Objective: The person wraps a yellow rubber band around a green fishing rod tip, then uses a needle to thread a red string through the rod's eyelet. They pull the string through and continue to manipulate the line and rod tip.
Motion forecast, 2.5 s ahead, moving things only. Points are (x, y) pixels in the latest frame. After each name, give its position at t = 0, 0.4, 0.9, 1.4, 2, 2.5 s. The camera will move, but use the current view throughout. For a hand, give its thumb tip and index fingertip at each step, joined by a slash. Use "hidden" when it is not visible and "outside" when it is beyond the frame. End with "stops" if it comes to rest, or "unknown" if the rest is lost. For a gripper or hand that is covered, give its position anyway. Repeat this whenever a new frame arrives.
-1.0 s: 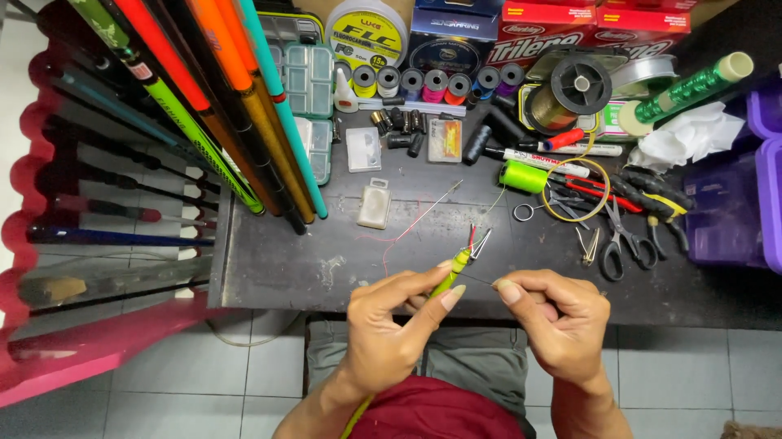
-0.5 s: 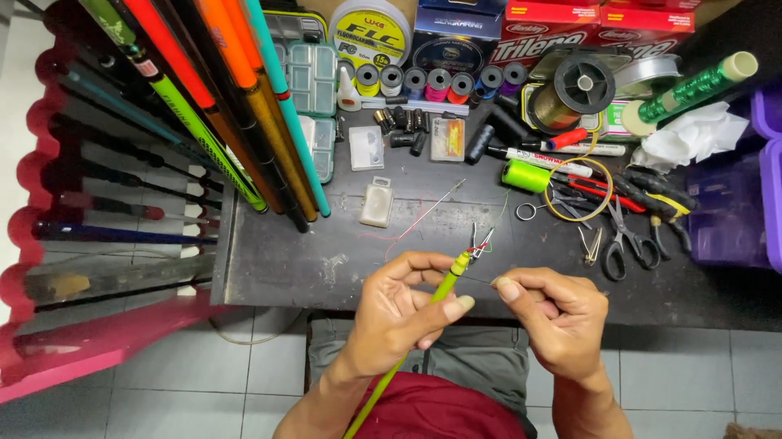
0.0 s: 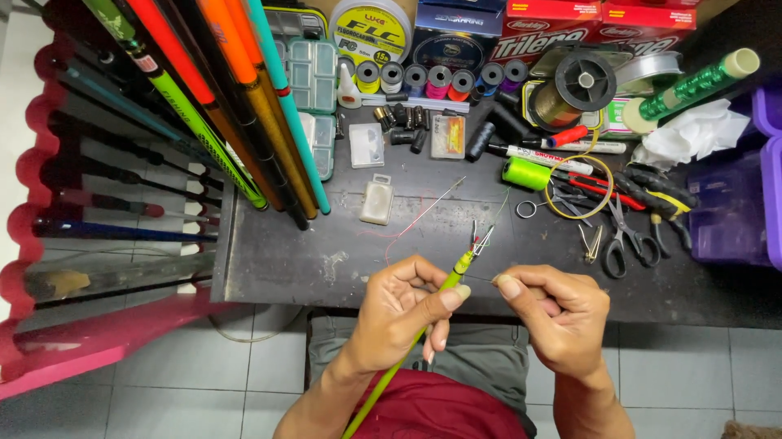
left hand: (460, 295)/(448, 293) (455, 294)/(466, 299) (457, 294)/(431, 288) (465, 301)/(443, 291) (463, 301)/(470, 299) (468, 303)/(462, 276)

